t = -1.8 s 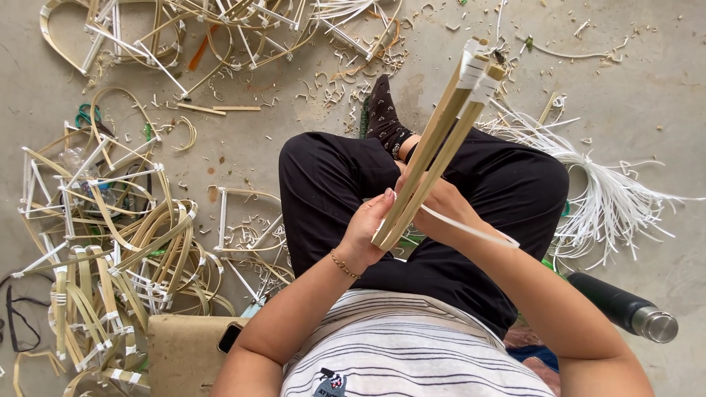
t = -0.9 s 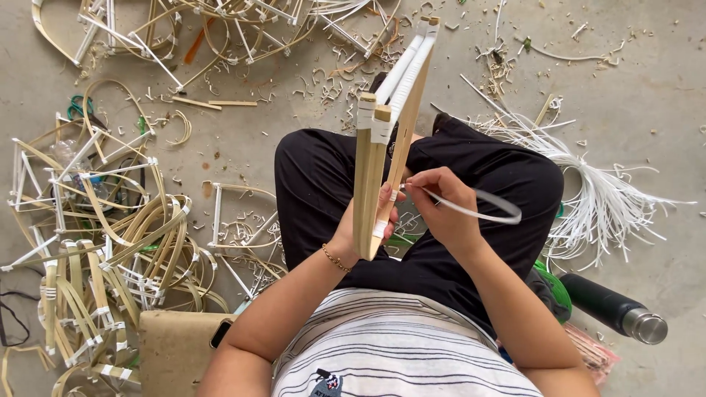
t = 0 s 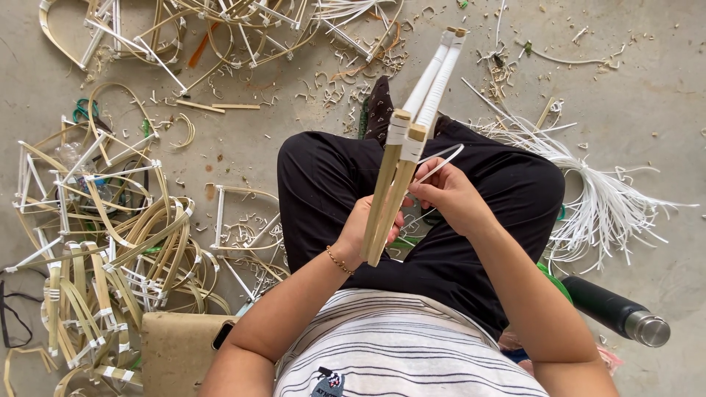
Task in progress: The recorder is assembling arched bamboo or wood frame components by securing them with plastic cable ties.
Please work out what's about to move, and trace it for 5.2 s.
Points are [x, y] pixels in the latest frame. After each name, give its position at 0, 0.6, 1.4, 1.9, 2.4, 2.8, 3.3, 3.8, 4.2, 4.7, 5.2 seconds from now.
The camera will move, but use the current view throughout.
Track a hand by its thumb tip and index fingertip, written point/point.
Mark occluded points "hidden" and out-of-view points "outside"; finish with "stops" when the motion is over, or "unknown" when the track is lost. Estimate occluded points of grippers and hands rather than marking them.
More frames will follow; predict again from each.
arched bamboo frame with white crossbars: [408, 149] [417, 150] [409, 178] [409, 140] [320, 106] [353, 119] [388, 125] [412, 100] [413, 116] [449, 108] [464, 83]
white plastic tie strip: [447, 157] [468, 155] [480, 171] [474, 170] [432, 280] [400, 282] [357, 191] [483, 208] [489, 208] [500, 198] hidden
teal-handled scissors: [560, 213] [560, 213] [560, 213] [560, 213] [560, 213] [560, 213] [560, 213] [527, 217] [508, 217] [507, 231] [509, 231]
left hand: [395, 196]/[407, 205] [396, 194]/[409, 206] [387, 202]/[408, 212] [385, 187]/[394, 194] [361, 158]/[375, 164] [385, 169]/[397, 175] [420, 179]/[422, 193] [440, 167]/[446, 182] [455, 168]/[461, 171] [474, 173]/[475, 179] [442, 162]/[447, 149]
right hand: [412, 186]/[418, 178] [412, 189]/[421, 174] [415, 207]/[409, 207] [398, 210]/[406, 194] [436, 255]/[439, 249] [397, 237]/[395, 228] [424, 261]/[420, 265] [513, 226]/[521, 209] [511, 230]/[513, 212] [480, 239]/[500, 211] [492, 229]/[509, 218]

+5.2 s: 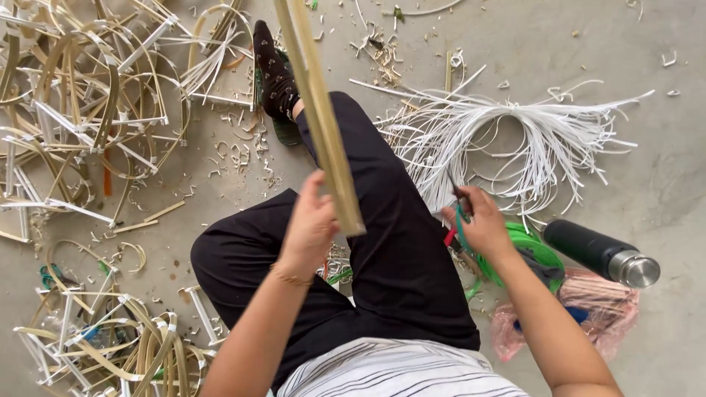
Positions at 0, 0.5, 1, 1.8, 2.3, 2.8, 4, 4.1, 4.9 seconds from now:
arched bamboo frame with white crossbars: [318, 110] [275, 167] [278, 160] [251, 224] [293, 239] [285, 255] [272, 268] [273, 268] [281, 267]
white plastic tie strip: hidden hidden hidden [341, 240] [299, 164] [268, 169] [335, 295] [332, 292] [253, 181]
teal-handled scissors: [460, 213] [477, 204] stops
left hand: [340, 198]/[339, 181] [270, 208]/[262, 208] [286, 207]/[280, 199] [238, 251]/[246, 253] [233, 247]/[252, 256] [261, 250]/[269, 260] [264, 247]/[277, 251] [267, 246]/[280, 249] [269, 273]/[258, 260]
right hand: [443, 218]/[457, 197] [418, 176]/[416, 172] [405, 162]/[400, 159] [449, 221]/[455, 230] [293, 187]/[288, 182] [276, 209]/[276, 210] [272, 269]/[264, 277] [273, 270]/[263, 278] [269, 224]/[283, 223]

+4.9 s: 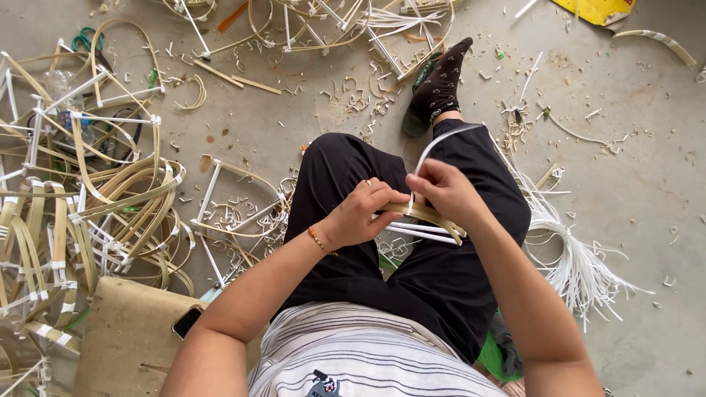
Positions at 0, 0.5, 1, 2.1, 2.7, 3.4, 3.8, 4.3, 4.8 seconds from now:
arched bamboo frame with white crossbars: [419, 221] [405, 215] [413, 218] [415, 217] [411, 221] [410, 215] [404, 214] [413, 219] [483, 187]
white plastic tie strip: [432, 143] [423, 193] [399, 273] [401, 276] [441, 153] [409, 274] [477, 193] [409, 133] [421, 190]
left hand: [399, 217]/[406, 201] [400, 212]/[402, 200] [400, 218]/[402, 207] [400, 217]/[404, 204] [395, 223]/[402, 206] [395, 217]/[400, 203] [393, 222]/[400, 207] [378, 206]/[404, 200] [394, 184]/[407, 180]
right hand: [410, 181]/[417, 189] [420, 208]/[416, 205] [402, 236]/[407, 234] [399, 243]/[403, 238] [417, 186]/[418, 199] [396, 241]/[397, 235] [421, 211]/[422, 216] [400, 182]/[402, 192] [455, 193]/[443, 183]

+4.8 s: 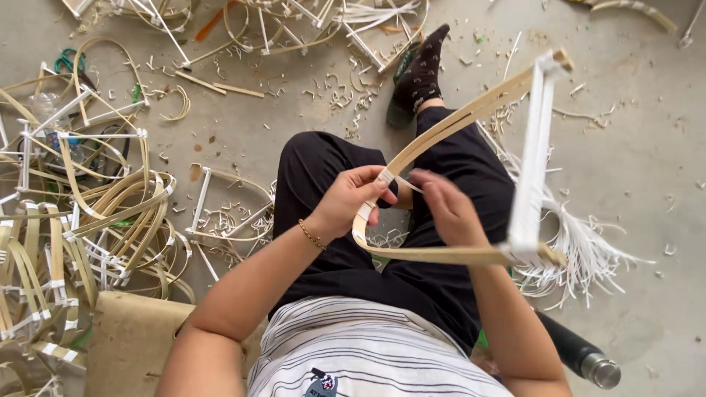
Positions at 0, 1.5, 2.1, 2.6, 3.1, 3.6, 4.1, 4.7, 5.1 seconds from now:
arched bamboo frame with white crossbars: [469, 176] [443, 156] [440, 159] [434, 157] [430, 155] [427, 152] [436, 156] [428, 152] [422, 147]
white plastic tie strip: [408, 184] [412, 188] [411, 185] [407, 186] hidden hidden hidden [442, 188] [439, 177]
left hand: [381, 179]/[393, 174] [379, 192]/[393, 198] stops
right hand: [442, 184]/[430, 175] [401, 194]/[406, 185] [395, 202]/[402, 192] [399, 201]/[401, 187] [401, 201]/[404, 187] [406, 202]/[407, 191] [406, 200]/[409, 193] [403, 201]/[408, 192] [406, 197]/[408, 184]

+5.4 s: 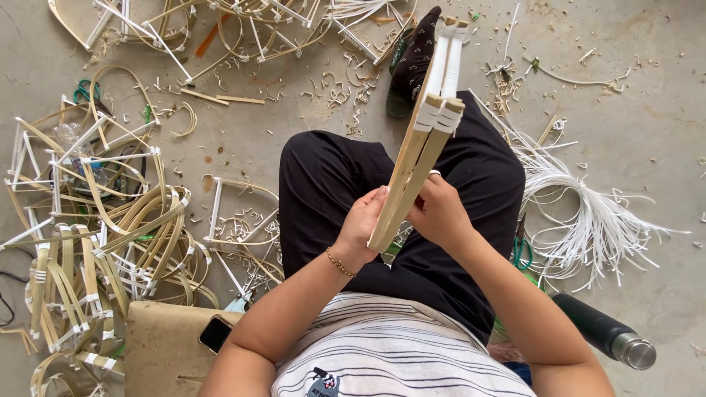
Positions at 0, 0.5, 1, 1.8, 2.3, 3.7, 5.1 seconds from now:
arched bamboo frame with white crossbars: [422, 137] [436, 144] [455, 149] [366, 102] [399, 121] [412, 139] [478, 134]
white plastic tie strip: [435, 173] [413, 170] [407, 170] [392, 257] [423, 228] [442, 259] hidden
teal-handled scissors: [522, 249] [522, 249] [522, 249] [522, 249] [522, 249] [499, 249] hidden
left hand: [382, 185]/[401, 191] [381, 179]/[396, 189] [376, 173]/[392, 184] [386, 165]/[405, 169] [403, 174]/[417, 178] [466, 192]/[473, 192] [418, 179]/[423, 168]
right hand: [399, 199]/[402, 189] [395, 199]/[402, 189] [405, 231]/[407, 220] [398, 228]/[399, 215] [432, 248]/[420, 256] [489, 260]/[513, 235] [517, 213]/[523, 191]

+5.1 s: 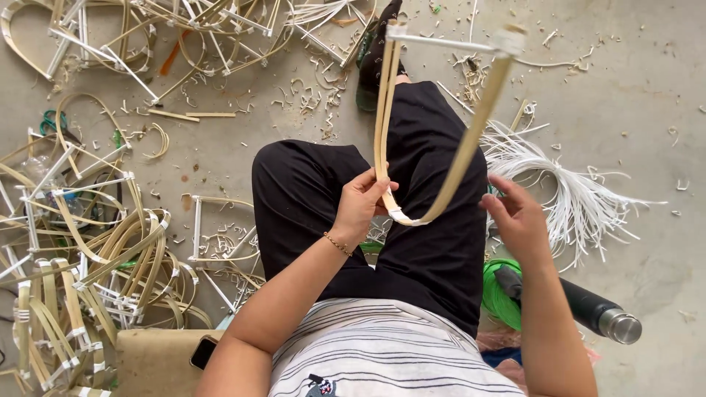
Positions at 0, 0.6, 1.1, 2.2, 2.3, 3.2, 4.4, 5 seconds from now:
arched bamboo frame with white crossbars: [441, 127] [421, 211] [412, 217] [360, 117] [357, 114] [430, 165] [433, 171] [452, 150]
dark gray cloth: [509, 285] [509, 285] [509, 285] [509, 285] [509, 285] [402, 181] [409, 150] [424, 182]
left hand: [387, 178]/[392, 167] [368, 171]/[357, 142] [353, 160]/[352, 155] [359, 178]/[366, 167] [359, 179]/[367, 170] [392, 213]/[402, 206] [387, 218]/[400, 201] [352, 188]/[365, 165]
right hand: [491, 201]/[496, 178] [469, 208]/[462, 184] [439, 258]/[450, 211] [564, 249]/[565, 247] [545, 272]/[548, 267] [427, 212]/[420, 202] [425, 151]/[442, 135] [425, 188]/[420, 193]

